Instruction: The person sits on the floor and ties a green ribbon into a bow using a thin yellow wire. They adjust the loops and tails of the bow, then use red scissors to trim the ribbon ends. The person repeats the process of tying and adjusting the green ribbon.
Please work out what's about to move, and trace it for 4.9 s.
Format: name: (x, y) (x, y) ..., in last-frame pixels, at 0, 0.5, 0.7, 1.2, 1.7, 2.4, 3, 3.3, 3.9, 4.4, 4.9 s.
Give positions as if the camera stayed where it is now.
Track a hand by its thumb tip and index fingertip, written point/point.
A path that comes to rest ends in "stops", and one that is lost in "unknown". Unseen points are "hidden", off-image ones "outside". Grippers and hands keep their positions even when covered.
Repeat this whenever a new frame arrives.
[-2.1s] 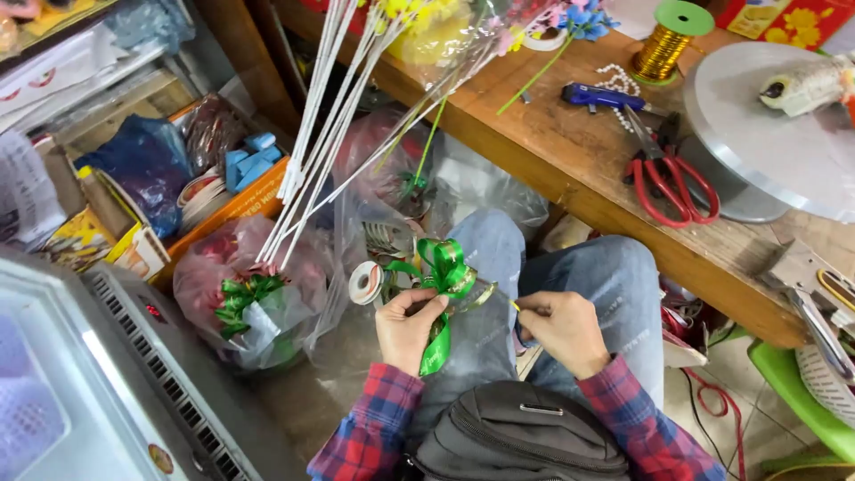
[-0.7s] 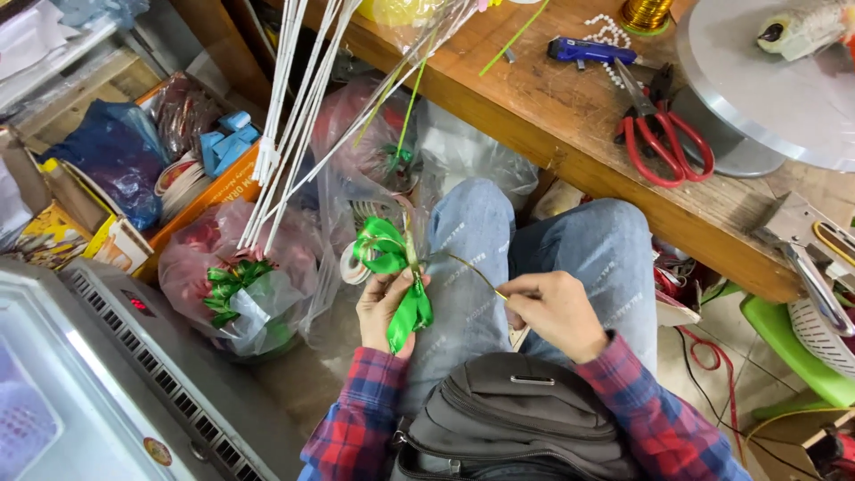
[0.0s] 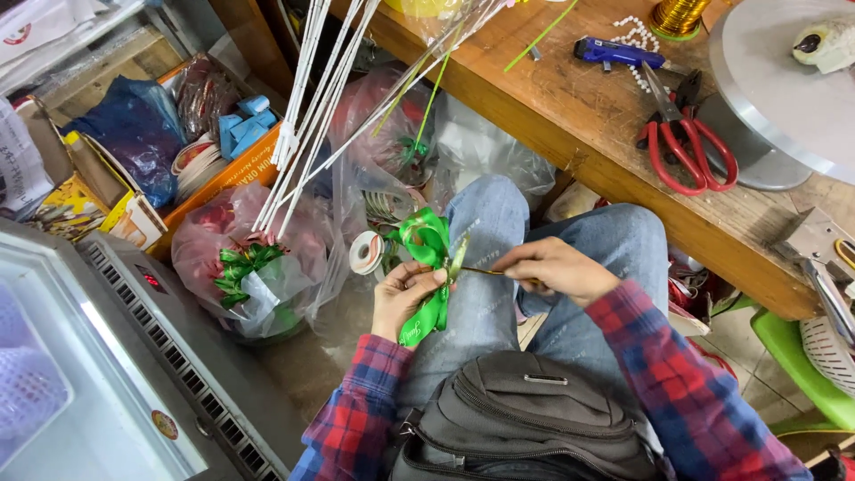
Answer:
green ribbon bow: (429, 271) (427, 266) (429, 262) (437, 260) (439, 257) (461, 255) (465, 260) (463, 263) (485, 281) (492, 276) (508, 268)
thin gold wire: (478, 271) (459, 269) (437, 284) (443, 283) (447, 262) (466, 268) (480, 273) (478, 276) (495, 252) (507, 240) (537, 240)
left hand: (450, 272)/(435, 265) (449, 271)/(435, 264) (447, 268)/(434, 261) (449, 264)/(434, 256) (448, 264)/(438, 260) (454, 269)/(459, 263) (466, 276)/(477, 266) (469, 278)/(479, 265) (495, 302)/(505, 286) (517, 284)/(510, 278) (513, 283)/(520, 269)
right hand: (510, 272)/(495, 272) (468, 282)/(461, 265) (467, 309)/(455, 315) (470, 280)/(465, 267) (470, 272)/(461, 270) (480, 260)/(472, 262) (498, 255)/(490, 255) (503, 274)/(500, 237) (500, 296)/(500, 302) (501, 266)/(501, 262) (517, 254)/(514, 249)

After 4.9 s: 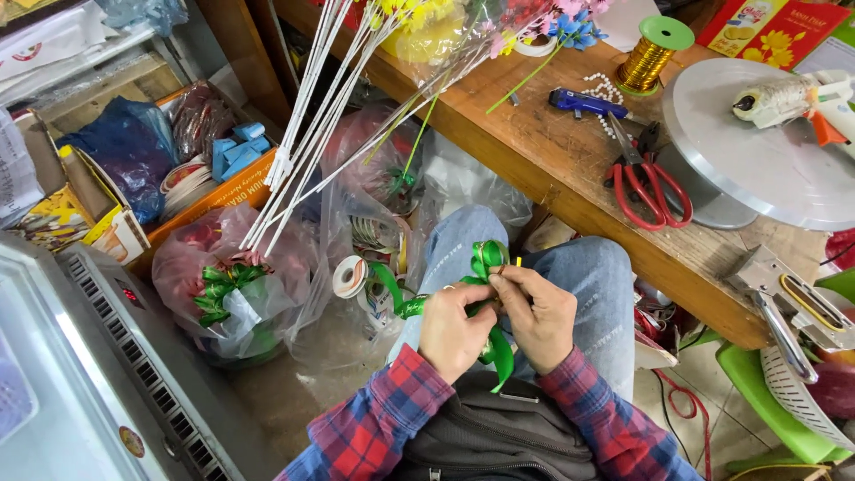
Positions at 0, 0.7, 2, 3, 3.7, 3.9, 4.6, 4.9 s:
green ribbon bow: (489, 291) (488, 306) (492, 276) (489, 273) (502, 274) (495, 266) (501, 265) (499, 277)
thin gold wire: (516, 266) (510, 267) (507, 284) (503, 289) (523, 285) (498, 279) (517, 266) (535, 281)
left hand: (493, 306)/(501, 293) (499, 311)/(497, 293) (495, 286)/(481, 277) (497, 286)/(481, 279) (500, 290)/(493, 286) (488, 279)/(483, 276) (495, 282)/(486, 265) (506, 273)/(489, 261)
right hand: (498, 277)/(495, 272) (495, 279)/(492, 274) (498, 296)/(512, 287) (515, 275)/(510, 276) (511, 282)/(513, 289) (507, 286)/(506, 284) (533, 276)/(532, 273) (523, 289)/(520, 284)

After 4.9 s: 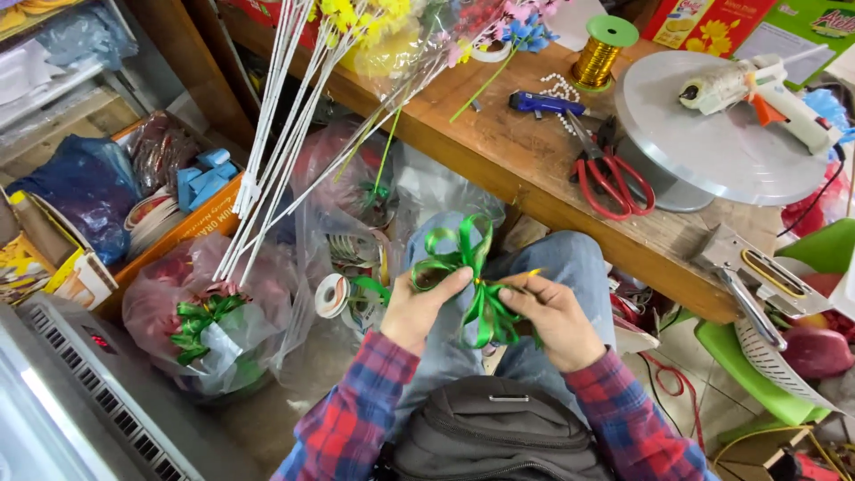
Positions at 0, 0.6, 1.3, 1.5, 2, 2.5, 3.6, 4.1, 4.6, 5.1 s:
green ribbon bow: (473, 281) (468, 307) (481, 308) (485, 312) (477, 293) (475, 289) (477, 299) (490, 288) (544, 252) (530, 256)
thin gold wire: (508, 281) (494, 302) (490, 315) (522, 330) (481, 292) (485, 283) (493, 278) (509, 275) (572, 242) (560, 241)
left hand: (479, 275)/(461, 265) (505, 319)/(489, 288) (503, 318)/(493, 299) (487, 318)/(479, 306) (479, 290)/(473, 278) (457, 275)/(461, 272) (472, 285)/(468, 283) (494, 287)/(476, 272) (477, 288)/(467, 273) (468, 283)/(460, 266)
right hand: (497, 289)/(494, 285) (498, 295)/(497, 290) (500, 273)/(500, 285) (497, 278)/(498, 291) (546, 267)/(513, 264) (487, 292)/(495, 266) (478, 298)/(489, 271) (507, 283)/(508, 274) (564, 255)/(572, 252) (545, 259)/(547, 261)

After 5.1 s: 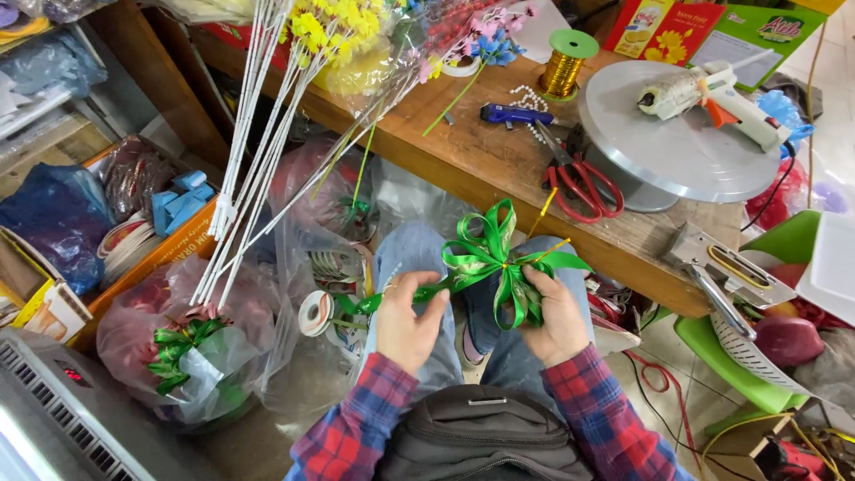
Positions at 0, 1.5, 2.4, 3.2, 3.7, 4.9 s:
green ribbon bow: (505, 263) (497, 249) (543, 149) (538, 152) (615, 123) (617, 138)
thin gold wire: (533, 247) (527, 231) (561, 138) (575, 124) (662, 94) (680, 100)
left hand: (445, 293)/(438, 277) (446, 269)/(461, 260) (424, 275)/(426, 221) (403, 301)/(407, 262) (388, 321)/(394, 312) (538, 258)/(534, 227)
right hand: (520, 266)/(522, 268) (515, 243)/(512, 229) (554, 151)/(563, 129) (565, 152)/(574, 121) (649, 122)/(664, 84) (661, 122)/(677, 89)

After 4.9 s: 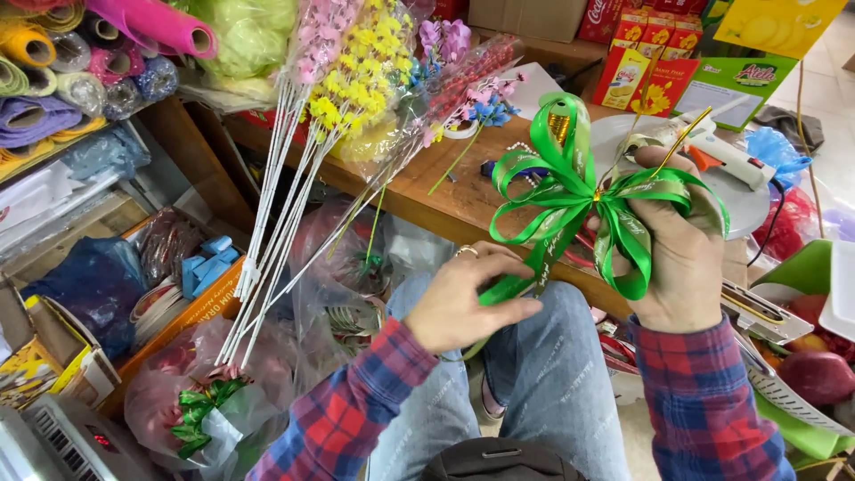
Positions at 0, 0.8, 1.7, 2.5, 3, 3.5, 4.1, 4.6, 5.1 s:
green ribbon bow: (593, 199) (593, 199) (579, 199) (479, 216) (401, 324) (386, 308) (401, 302) (398, 309) (396, 310)
thin gold wire: (641, 167) (642, 168) (623, 169) (487, 211) (428, 302) hidden hidden hidden hidden
red-handled scissors: (585, 243) (585, 243) (585, 243) (585, 243) (562, 220) (519, 307) (464, 370) (462, 374) (463, 378)
left hand: (537, 309)/(531, 279) (502, 297)/(502, 291) (489, 301)/(486, 295) (459, 354)/(464, 305) (402, 359)/(397, 312) (396, 345)/(375, 285) (423, 335)/(400, 267) stops
right hand: (627, 186)/(638, 157) (625, 193)/(637, 159) (611, 182)/(620, 146) (479, 259)/(485, 215) (580, 252)/(591, 232) (545, 305)/(522, 310) (484, 390)/(455, 392) (484, 388)/(481, 402) (491, 391)/(481, 401)

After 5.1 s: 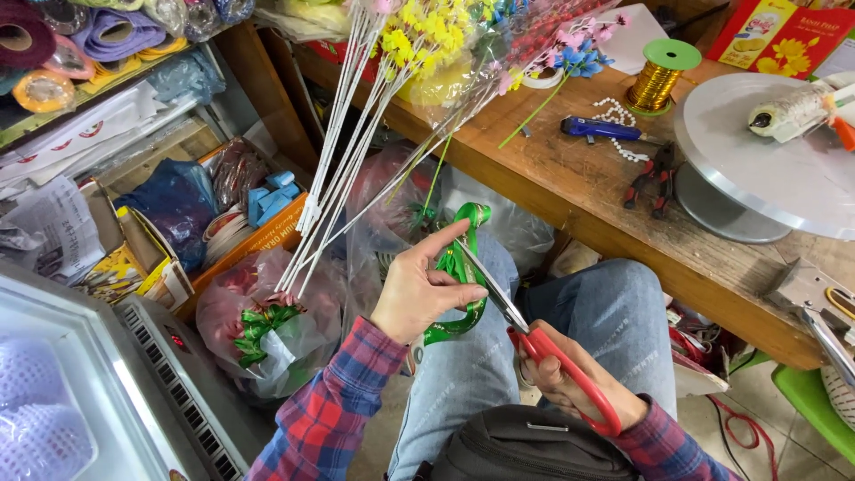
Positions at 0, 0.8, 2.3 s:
green ribbon bow: (457, 261) (501, 389) (486, 389)
red-handled scissors: (534, 342) (640, 380) (631, 378)
left hand: (483, 294)/(467, 222) (465, 404)/(547, 354) (454, 405)/(540, 345)
right hand: (551, 359)/(532, 366) (682, 398)/(657, 393) (679, 394)/(654, 391)

